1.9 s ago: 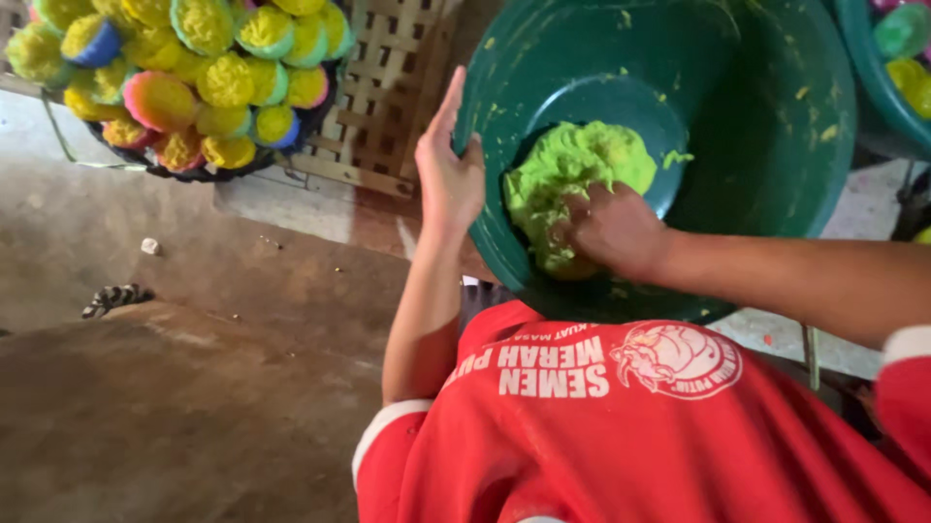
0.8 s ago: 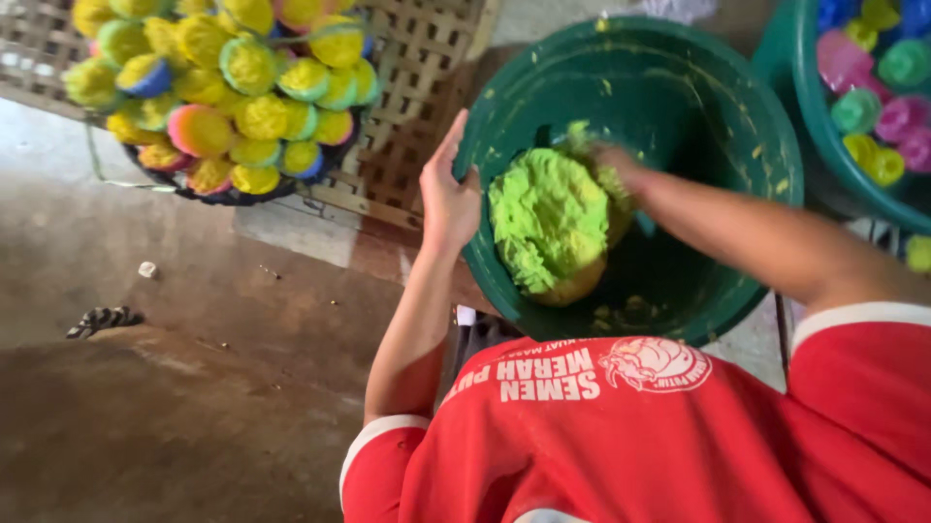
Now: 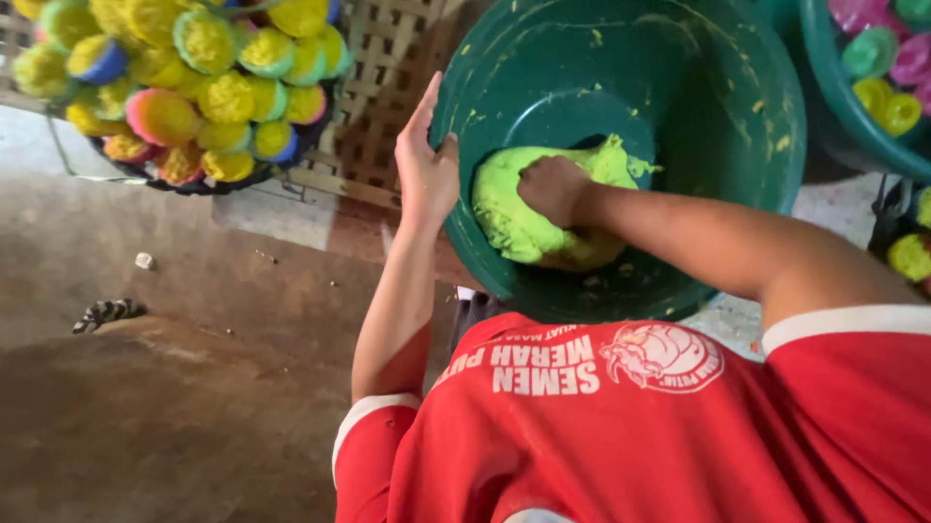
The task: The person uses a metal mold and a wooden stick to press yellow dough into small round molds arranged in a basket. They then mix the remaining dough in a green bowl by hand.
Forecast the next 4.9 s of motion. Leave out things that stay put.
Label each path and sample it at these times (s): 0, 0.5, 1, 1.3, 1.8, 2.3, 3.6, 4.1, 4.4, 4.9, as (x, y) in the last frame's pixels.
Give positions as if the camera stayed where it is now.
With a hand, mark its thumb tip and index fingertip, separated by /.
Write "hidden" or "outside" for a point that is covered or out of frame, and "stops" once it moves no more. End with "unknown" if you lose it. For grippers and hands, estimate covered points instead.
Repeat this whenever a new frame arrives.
green mixing bowl: (618, 142) (616, 137) (621, 133) (624, 138) (627, 136) (625, 146) (626, 135) (642, 154) (628, 161) (637, 136)
yellow-green dough lump: (553, 203) (577, 218) (570, 220) (597, 230) (570, 183) (597, 232) (540, 197) (561, 200) (550, 201) (595, 221)
left hand: (449, 135)/(436, 70) (444, 132)/(434, 62) (449, 132)/(441, 63) (448, 134)/(439, 61) (454, 134)/(446, 62) (456, 139)/(445, 70) (453, 131)/(444, 64) (463, 127)/(461, 57) (454, 129)/(451, 63) (464, 126)/(462, 52)
right hand: (546, 200)/(542, 196) (651, 209)/(628, 188) (502, 193)/(505, 170) (628, 274)/(618, 231) (557, 148)/(543, 127) (602, 271)/(585, 263) (558, 245)/(544, 217) (644, 167)/(608, 138) (521, 129)/(511, 121) (635, 250)/(646, 195)

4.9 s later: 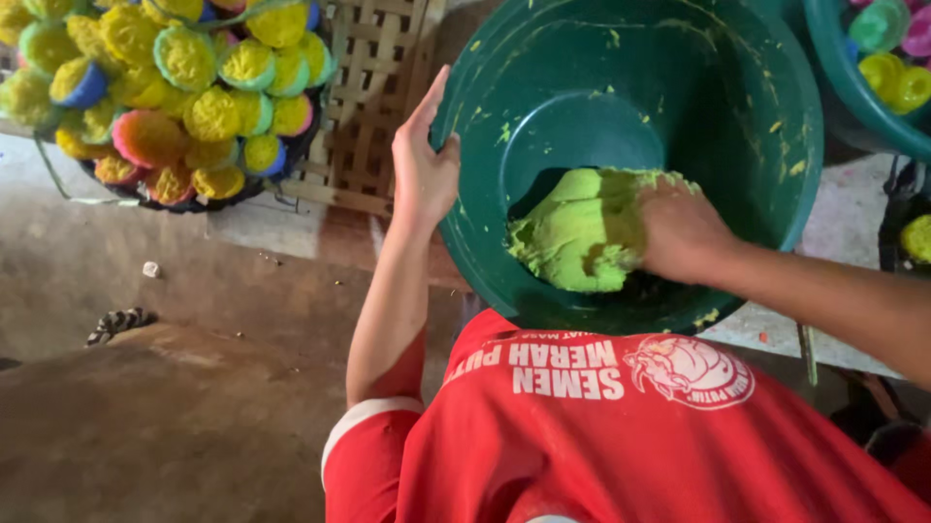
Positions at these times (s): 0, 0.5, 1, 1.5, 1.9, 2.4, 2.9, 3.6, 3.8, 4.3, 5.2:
green mixing bowl: (627, 150) (660, 193) (643, 183) (608, 195) (595, 219) (599, 159) (618, 235) (597, 172) (609, 144) (619, 204) (638, 242)
yellow-green dough lump: (589, 228) (574, 218) (568, 200) (564, 210) (541, 246) (557, 206) (558, 234) (578, 218) (577, 204) (582, 238) (581, 227)
right hand: (629, 258)/(641, 201) (534, 197)/(536, 138) (553, 238)/(549, 221) (674, 90)/(664, 105) (489, 220)/(485, 218) (576, 235)/(569, 220) (634, 213)/(606, 176) (603, 289)/(606, 244) (591, 213)/(597, 149) (610, 263)/(586, 214) (646, 109)/(635, 83)

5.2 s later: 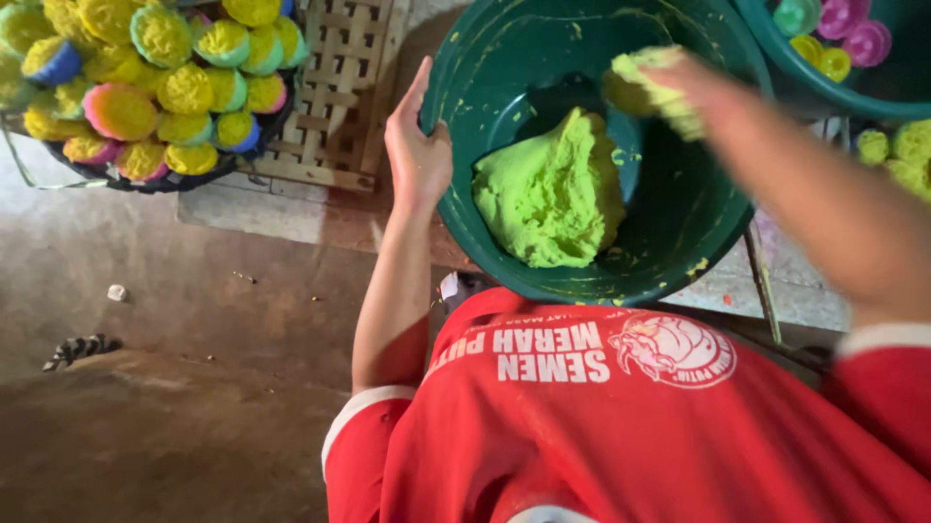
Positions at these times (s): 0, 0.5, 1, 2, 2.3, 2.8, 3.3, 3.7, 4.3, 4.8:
green mixing bowl: (599, 138) (608, 144) (615, 142) (588, 174) stops
yellow-green dough lump: (553, 192) (552, 214) (560, 208) (553, 242) stops
left hand: (440, 128)/(429, 58) (446, 129)/(437, 60) (449, 129)/(442, 62) (568, 142)/(568, 146) (497, 100)/(501, 85) (531, 119)/(517, 112) (544, 133)/(492, 85) (490, 71)/(489, 52) (566, 86)/(558, 69) (511, 100)/(526, 85)
right hand: (608, 98)/(596, 76) (611, 291)/(580, 240) (590, 203)/(568, 172) (721, 143)/(654, 11) (590, 91)/(561, 45) (579, 174)/(551, 76) (685, 164)/(598, 46) (653, 165)/(564, 55) (642, 113)/(526, 81) (640, 113)/(693, 24)

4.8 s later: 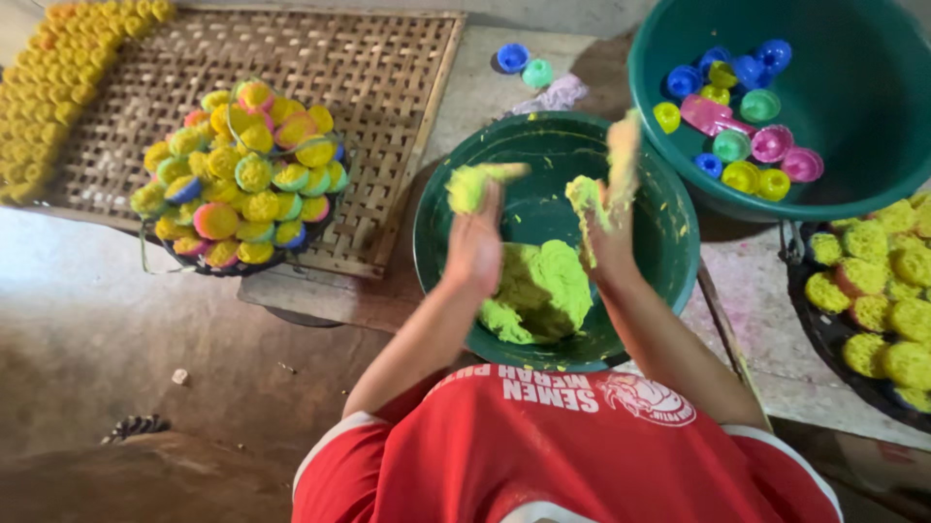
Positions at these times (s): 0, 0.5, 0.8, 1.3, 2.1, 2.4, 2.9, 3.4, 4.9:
left hand: (495, 184)/(507, 175) (538, 195)/(547, 184) (500, 162)/(476, 127) (615, 284)/(629, 233) (593, 257)/(602, 213) (597, 262)/(590, 210) (577, 191)/(592, 148) (553, 249)/(540, 167) (524, 280)/(470, 199)
right hand: (582, 187)/(624, 133) (526, 178)/(637, 110) (688, 133)/(606, 115) (761, 150)/(681, 96) (739, 172)/(728, 102) (697, 155)/(670, 108) (595, 166)/(674, 100) (619, 152)/(684, 101) (592, 303)/(567, 259)

